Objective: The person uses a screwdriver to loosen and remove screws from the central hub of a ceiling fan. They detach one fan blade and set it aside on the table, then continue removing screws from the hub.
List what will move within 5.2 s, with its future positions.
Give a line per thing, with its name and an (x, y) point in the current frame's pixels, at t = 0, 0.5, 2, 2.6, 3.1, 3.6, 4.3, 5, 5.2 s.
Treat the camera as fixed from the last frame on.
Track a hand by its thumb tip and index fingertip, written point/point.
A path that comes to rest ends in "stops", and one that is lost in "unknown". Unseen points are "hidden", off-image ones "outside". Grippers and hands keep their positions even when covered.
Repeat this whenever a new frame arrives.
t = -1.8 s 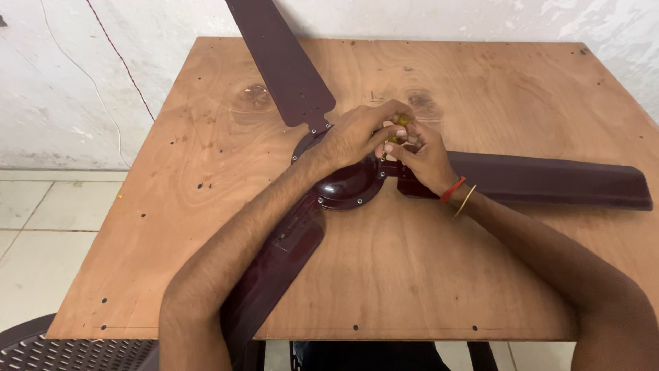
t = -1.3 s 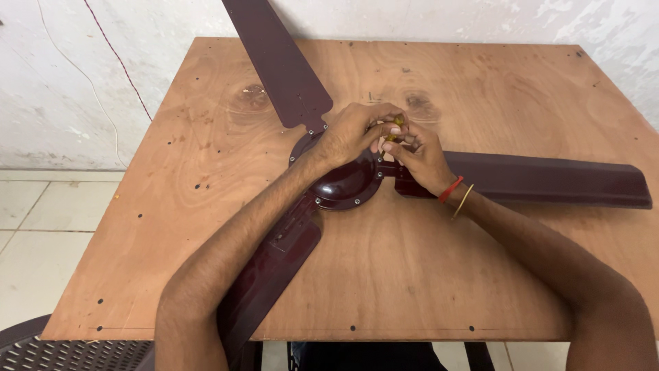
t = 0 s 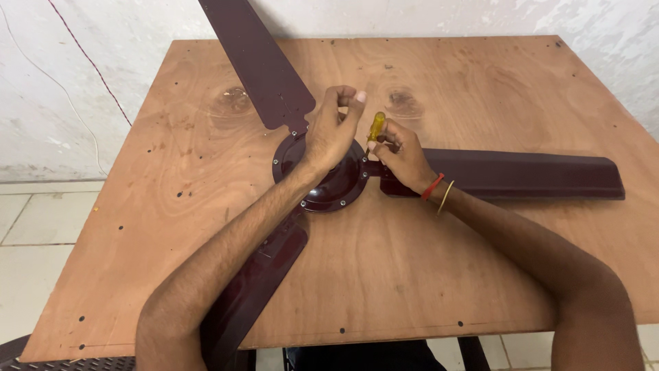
left hand: (362, 98)/(351, 96) (345, 97)/(327, 93) (369, 107)/(358, 97) (331, 84)/(357, 92) (327, 96)/(331, 101) (352, 124)/(324, 118) (406, 147)/(395, 123) (377, 130)/(378, 115) (381, 128)/(379, 116)

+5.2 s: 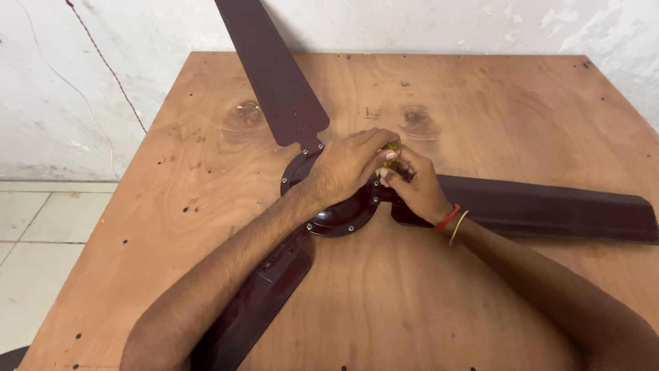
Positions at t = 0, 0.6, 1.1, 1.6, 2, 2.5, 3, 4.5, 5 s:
left hand: (394, 155)/(393, 142) (395, 157)/(386, 149) (401, 155)/(392, 136) (402, 158)/(386, 146) (378, 129)/(380, 140) (359, 120)/(358, 121) (382, 154)/(365, 133) (388, 137)/(397, 112) (386, 135)/(395, 111)

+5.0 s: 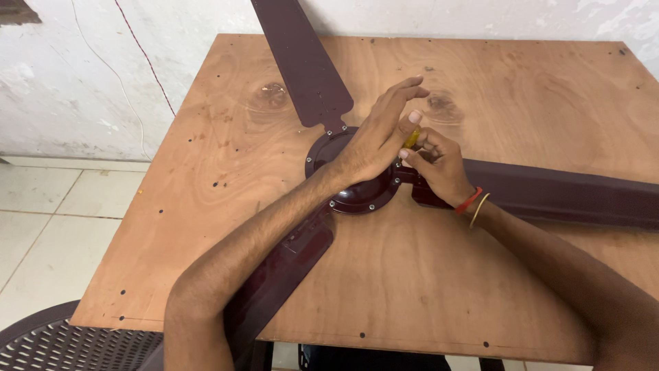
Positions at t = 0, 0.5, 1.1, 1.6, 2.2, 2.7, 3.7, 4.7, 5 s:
left hand: (415, 113)/(423, 91) (424, 129)/(427, 113) (418, 122)/(423, 103) (418, 116)/(425, 103) (422, 127)/(425, 119) (422, 130)/(425, 116) (424, 142)/(413, 127) (414, 136)/(418, 123) (416, 137)/(417, 124)
right hand: (404, 152)/(404, 146) (406, 151)/(400, 148) (418, 144)/(430, 102) (411, 148)/(425, 109) (405, 152)/(405, 138) (410, 149)/(406, 137) (407, 151)/(406, 143) (410, 144)/(401, 133) (409, 148)/(411, 136)

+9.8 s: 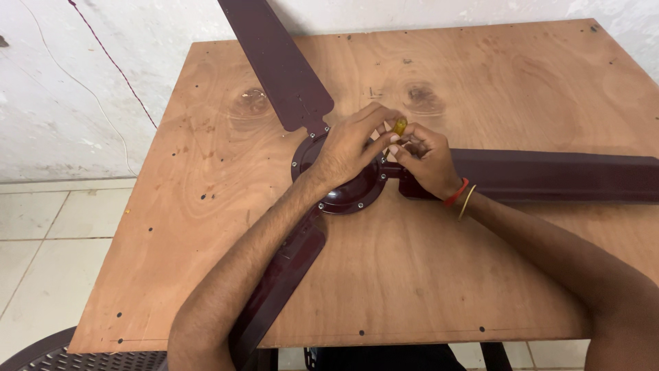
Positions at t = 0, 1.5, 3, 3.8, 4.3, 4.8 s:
yellow-handled screwdriver: (396, 133) (397, 130) (382, 114) stops
small silver screw: hidden hidden (391, 152) (397, 140) (396, 134) (396, 130)
left hand: (396, 138)/(399, 120) (398, 140)/(397, 120) (382, 111)/(375, 99) (386, 109)/(377, 105) stops
right hand: (391, 146)/(390, 138) (396, 143)/(396, 136) (389, 154)/(383, 140) (397, 144)/(393, 131) (396, 136)/(392, 127) (399, 133)/(392, 124)

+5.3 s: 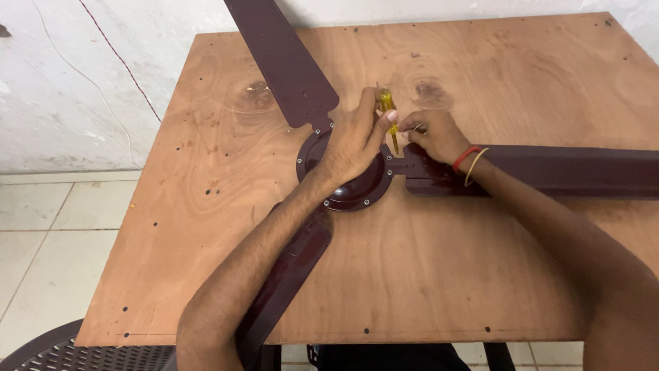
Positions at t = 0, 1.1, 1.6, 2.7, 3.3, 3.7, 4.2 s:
yellow-handled screwdriver: (390, 115) (398, 124) (399, 135) (399, 140) (399, 147) (399, 149) (405, 148)
left hand: (394, 109)/(384, 101) (407, 132)/(398, 115) (410, 140)/(400, 121) (396, 149)/(393, 111) (393, 152)/(402, 123) (391, 154)/(401, 126) (385, 156)/(408, 131)
right hand: (407, 133)/(401, 127) (404, 129)/(406, 121) (394, 159)/(388, 151) (397, 161)/(387, 153) (393, 162)/(387, 152) (392, 161)/(396, 154) (394, 159)/(399, 152)

